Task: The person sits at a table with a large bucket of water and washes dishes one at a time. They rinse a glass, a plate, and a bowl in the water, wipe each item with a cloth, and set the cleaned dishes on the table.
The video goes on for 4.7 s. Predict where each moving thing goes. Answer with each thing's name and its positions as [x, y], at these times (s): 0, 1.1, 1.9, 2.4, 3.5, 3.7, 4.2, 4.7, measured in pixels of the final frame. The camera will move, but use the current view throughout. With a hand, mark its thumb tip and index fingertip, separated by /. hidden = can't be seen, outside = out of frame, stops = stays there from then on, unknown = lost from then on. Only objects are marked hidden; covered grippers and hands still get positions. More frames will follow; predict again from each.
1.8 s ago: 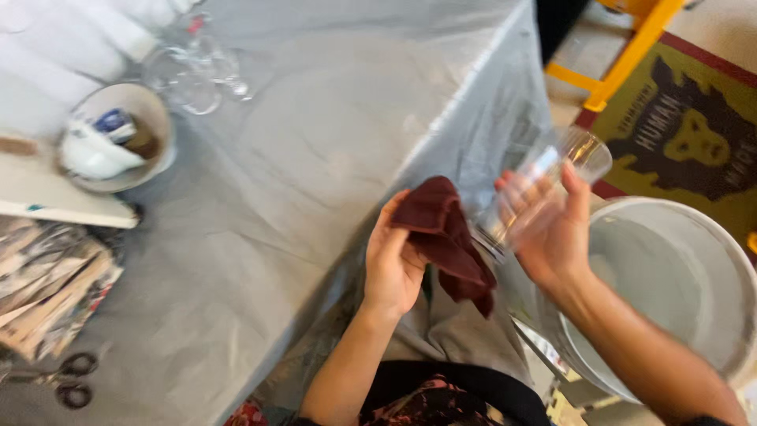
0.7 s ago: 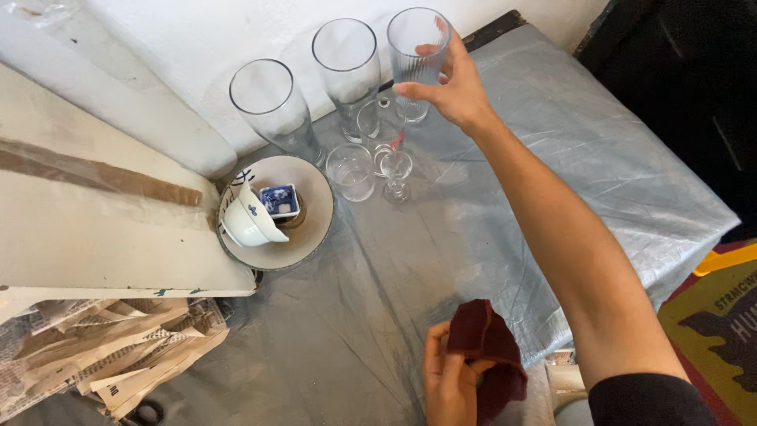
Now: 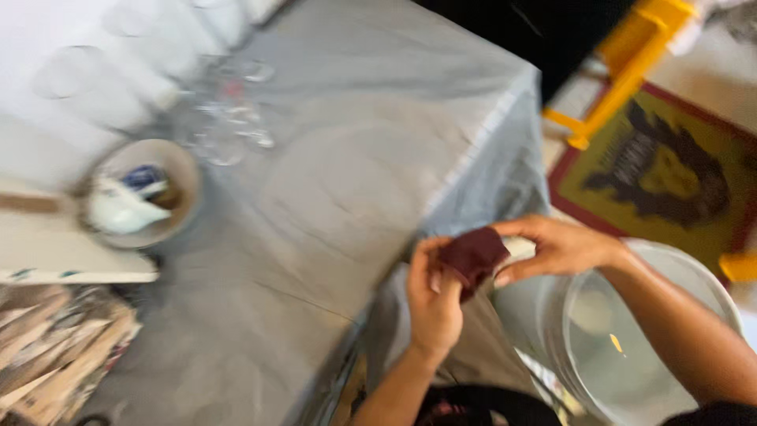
maroon cloth: [473, 258] outside [751, 376] [687, 366] outside [680, 406] [698, 370] [698, 332]
left hand: [460, 265]/[452, 242] [679, 339]/[684, 318] outside [679, 386]/[690, 342] [678, 420]/[743, 417] [707, 420]/outside [670, 354]/[671, 346] [680, 346]/[701, 317]
right hand: [497, 288]/[463, 248] outside [671, 379]/[678, 350] [712, 390]/[722, 354] outside/[650, 397] [672, 415]/[660, 407] [660, 398]/[677, 398] [698, 350]/[710, 341]

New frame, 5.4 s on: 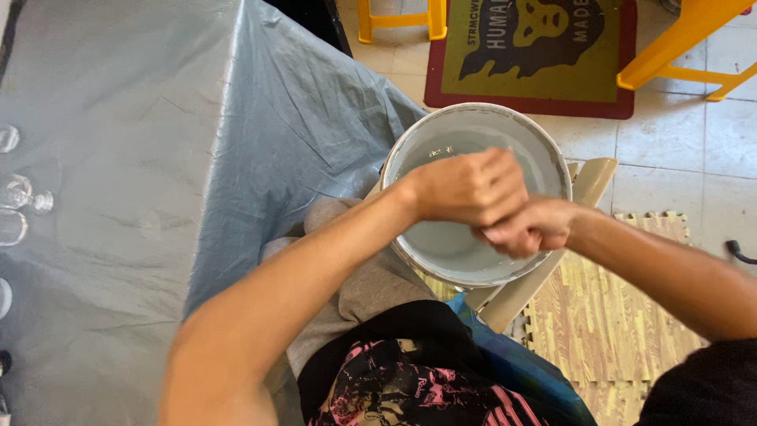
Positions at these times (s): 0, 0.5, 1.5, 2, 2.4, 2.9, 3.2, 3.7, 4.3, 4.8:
maroon cloth: [486, 155] [489, 149] [485, 158] [477, 227] [482, 170] [465, 151] [457, 156] [462, 166] [521, 117] [563, 155]
left hand: [499, 199]/[503, 180] [467, 162]/[470, 154] [458, 177]/[473, 138] [493, 204]/[502, 193] [470, 159]/[469, 156] [454, 161]/[448, 155] [470, 169]/[459, 165] [485, 188]/[463, 177] [432, 172]/[434, 159] [447, 210]/[461, 185]
right hand: [487, 235]/[494, 232] [489, 164]/[493, 149] [473, 187]/[489, 182] [478, 242]/[498, 234] [477, 189]/[486, 174] [476, 153]/[479, 140] [466, 145]/[475, 133] [468, 148]/[468, 140] [499, 168]/[505, 142] [501, 186]/[497, 165]

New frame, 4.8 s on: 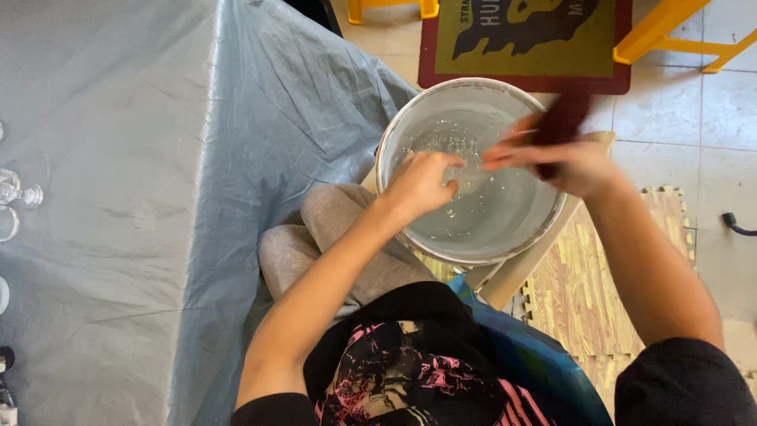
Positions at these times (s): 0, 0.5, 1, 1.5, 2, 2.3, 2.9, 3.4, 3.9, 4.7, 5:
maroon cloth: [561, 128] [461, 144] [464, 169] [438, 140] [312, 156] [253, 186] [116, 278] [72, 281] outside [78, 307] [80, 301]
left hand: [445, 190]/[458, 164] [459, 130]/[469, 126] [431, 134]/[476, 143] [357, 140]/[405, 144] [269, 151]/[285, 136] [165, 214]/[178, 196] [68, 306]/[69, 276] outside outside [89, 401]/[59, 392] [72, 391]/[60, 383]
right hand: [499, 162]/[494, 141] [466, 184]/[487, 123] [482, 145]/[441, 156] [444, 122]/[442, 107] [288, 169]/[280, 157] [228, 142]/[242, 148] [89, 293]/[72, 270] [45, 236]/[2, 206] outside [101, 335]/[64, 329] [108, 325]/[85, 314]

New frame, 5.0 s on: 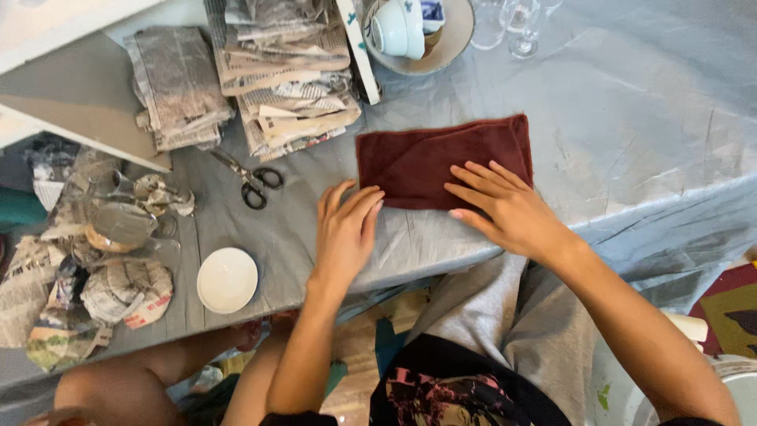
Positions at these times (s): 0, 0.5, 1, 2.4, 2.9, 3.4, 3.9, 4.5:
maroon cloth: [442, 163] [463, 193] stops
left hand: [378, 205]/[381, 191] [635, 348]/[652, 342] outside [639, 416]/[640, 416] outside/[682, 403] [628, 419]/[671, 413] [634, 412]/[644, 417] [615, 396]/[622, 390]
right hand: [456, 217]/[449, 186] [699, 356]/[707, 330] outside outside outside outside outside outside

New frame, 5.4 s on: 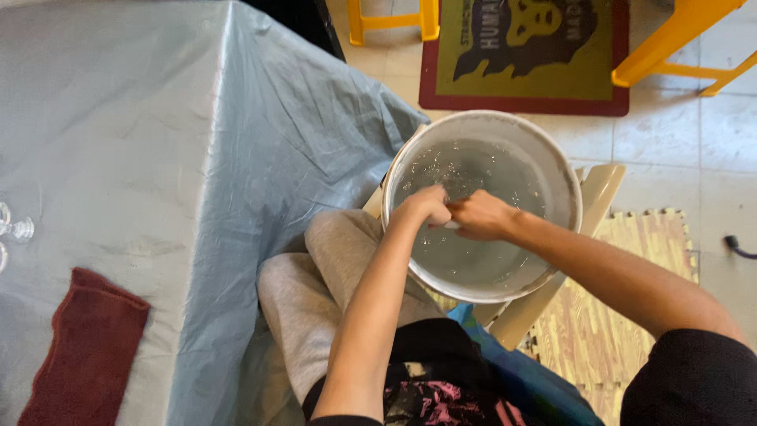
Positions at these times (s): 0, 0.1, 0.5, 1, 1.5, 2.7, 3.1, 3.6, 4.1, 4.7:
small white floral plate: [451, 218] [443, 217] [455, 206] [445, 206] [446, 198] [455, 195] [460, 185] [464, 177] [460, 177] [463, 186]
left hand: [431, 224]/[438, 217] [440, 203]/[437, 202] [442, 192]/[430, 190] [430, 187]/[422, 188] [437, 179]/[434, 179] [442, 187]/[435, 181] [458, 182]/[439, 178] [441, 161]/[431, 176] [459, 173]/[450, 177] [447, 179]/[442, 178]
right hand: [460, 230]/[448, 216] [464, 225]/[445, 214] [463, 233]/[440, 214] [448, 238]/[429, 213] [449, 227]/[446, 217] [438, 222]/[433, 206] [457, 223]/[456, 210] [466, 211]/[452, 191] [475, 214]/[466, 166] [460, 215]/[455, 199]

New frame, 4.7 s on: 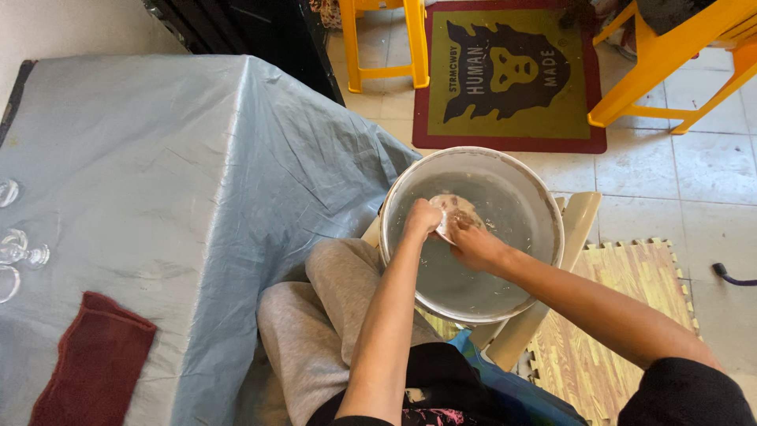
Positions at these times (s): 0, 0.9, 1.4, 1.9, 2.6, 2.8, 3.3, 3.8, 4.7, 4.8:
small white floral plate: [453, 218] [461, 237] [462, 226] [448, 223] [451, 222] [455, 222] [465, 222] [451, 218] [439, 213] [442, 213]
left hand: [438, 211]/[434, 211] [461, 216]/[437, 225] [445, 221]/[442, 224] [442, 211]/[433, 206] [431, 198]/[425, 195] [453, 227]/[442, 190] [462, 235]/[471, 223] [451, 191]/[422, 193] [439, 203]/[427, 207] [434, 190]/[424, 202]
right hand: [451, 245]/[446, 230] [473, 268]/[443, 249] [458, 256]/[433, 237] [450, 275]/[431, 221] [447, 202]/[441, 207] [457, 210]/[451, 213] [463, 203]/[454, 211] [458, 185]/[450, 199] [430, 242]/[439, 199] [432, 238]/[445, 190]

